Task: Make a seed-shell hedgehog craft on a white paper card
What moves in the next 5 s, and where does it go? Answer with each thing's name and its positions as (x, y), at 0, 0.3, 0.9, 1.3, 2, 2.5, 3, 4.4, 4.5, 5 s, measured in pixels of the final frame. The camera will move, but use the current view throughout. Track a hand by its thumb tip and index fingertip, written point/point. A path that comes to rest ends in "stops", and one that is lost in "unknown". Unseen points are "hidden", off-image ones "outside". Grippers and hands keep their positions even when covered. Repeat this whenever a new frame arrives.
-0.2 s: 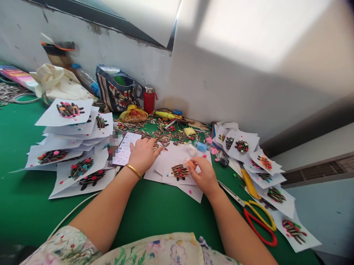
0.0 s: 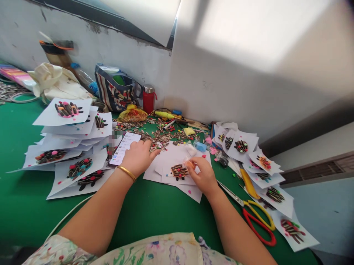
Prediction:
orange clay in clear plastic bag: (191, 164) (191, 164) (191, 164) (191, 165) (190, 165) (191, 165) (191, 165) (188, 171) stops
left hand: (159, 151)/(152, 147) (162, 152)/(155, 147) (161, 154)/(153, 149) (161, 146)/(155, 142) (163, 150)/(155, 147) (166, 151)/(157, 146) (169, 156)/(161, 149) (181, 177)/(175, 174) (173, 177)/(165, 172) (154, 170)/(145, 168)
right hand: (189, 166)/(189, 163) (189, 166)/(189, 163) (189, 166)/(189, 164) (188, 166)/(188, 165) (188, 166)/(188, 165) (188, 166)/(188, 165) (189, 166)/(188, 165) (191, 173)/(185, 169) stops

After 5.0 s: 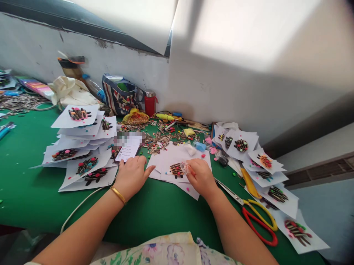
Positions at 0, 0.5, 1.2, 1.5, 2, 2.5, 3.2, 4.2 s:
left hand: (153, 167)/(145, 166) (163, 172)/(155, 169) (160, 171)/(152, 169) (154, 168)/(145, 166) (153, 167)/(144, 166) (159, 169)/(150, 167) (151, 165)/(142, 165) (162, 156)/(154, 155)

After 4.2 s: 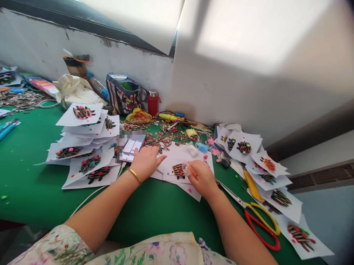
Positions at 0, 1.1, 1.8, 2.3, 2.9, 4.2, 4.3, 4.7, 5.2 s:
orange clay in clear plastic bag: (187, 169) (187, 168) (187, 169) (185, 169) (191, 167) (188, 170) (188, 170) (192, 174) (193, 173)
left hand: (165, 156)/(157, 155) (186, 164)/(187, 163) (178, 163)/(185, 162) (180, 165)/(186, 165) (181, 167)/(188, 165) (186, 170)/(187, 169) (186, 170)/(188, 169) (182, 170)/(191, 168) (185, 173)/(190, 168)
right hand: (188, 170)/(185, 166) (188, 170)/(186, 165) (187, 172)/(187, 164) (190, 169)/(186, 162) (192, 169)/(190, 163) (189, 171)/(184, 167) (190, 171)/(184, 167) (188, 177)/(186, 167) (190, 172)/(188, 172)

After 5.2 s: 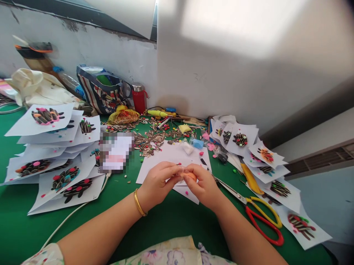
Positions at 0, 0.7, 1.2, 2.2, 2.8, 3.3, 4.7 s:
orange clay in clear plastic bag: (189, 177) (189, 175) (191, 176) (190, 176) (188, 177) (213, 157) (225, 166)
small orange clay piece: hidden hidden hidden hidden hidden (176, 159) (183, 177)
left hand: (180, 178)/(185, 171) (180, 176)/(182, 171) (182, 179)/(186, 173) (180, 176)/(184, 175) (179, 172)/(179, 174) (175, 166)/(177, 158) (184, 176)/(184, 177)
right hand: (185, 176)/(183, 176) (185, 175)/(184, 174) (186, 176)/(185, 176) (189, 171)/(190, 172) (188, 171)/(188, 172) (210, 158)/(210, 159) (184, 179)/(181, 174)

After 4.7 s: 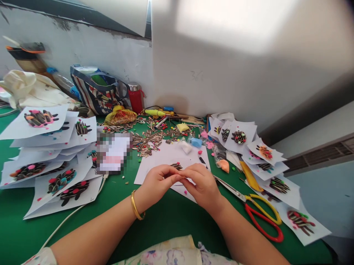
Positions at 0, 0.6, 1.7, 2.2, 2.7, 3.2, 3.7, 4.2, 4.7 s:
small orange clay piece: (180, 177) (180, 176) (180, 175) (181, 171) (180, 172) (179, 172) (175, 170) stops
small orange clay piece: hidden hidden hidden hidden hidden hidden (185, 164) (182, 173) (190, 174)
left hand: (182, 176)/(181, 177) (182, 177)/(180, 174) (179, 175)/(179, 175) (178, 172)/(179, 168) (180, 176)/(180, 174) (177, 173)/(177, 168) stops
right hand: (182, 179)/(178, 174) (184, 177)/(182, 179) (183, 177)/(180, 179) (187, 173)/(180, 166) (184, 174)/(180, 173) (184, 174)/(180, 170) (189, 169)/(182, 164) (181, 175)/(183, 175) (182, 175)/(185, 176)

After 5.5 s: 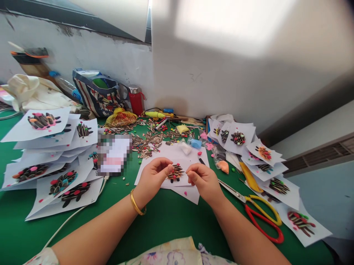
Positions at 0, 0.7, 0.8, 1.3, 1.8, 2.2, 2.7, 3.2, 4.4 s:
small orange clay piece: (172, 165) (170, 160) (170, 161) (170, 161) (167, 162) (169, 160) (173, 166) (171, 164) (178, 170)
small orange clay piece: (188, 172) (186, 163) (185, 166) (186, 167) (188, 169) (187, 162) (184, 170) (187, 169) (181, 172)
left hand: (174, 167)/(173, 165) (171, 163)/(173, 158) (171, 163)/(173, 160) (173, 164)/(172, 159) (166, 160)/(172, 164) (169, 162)/(172, 159) (174, 165)/(177, 167) (174, 164)/(175, 169) (178, 169)/(181, 174)
right hand: (187, 171)/(186, 174) (188, 168)/(184, 163) (186, 169)/(184, 166) (186, 169)/(184, 164) (185, 170)/(187, 170) (189, 166)/(185, 162) (185, 171)/(184, 169) (188, 168)/(184, 168) (184, 173)/(181, 172)

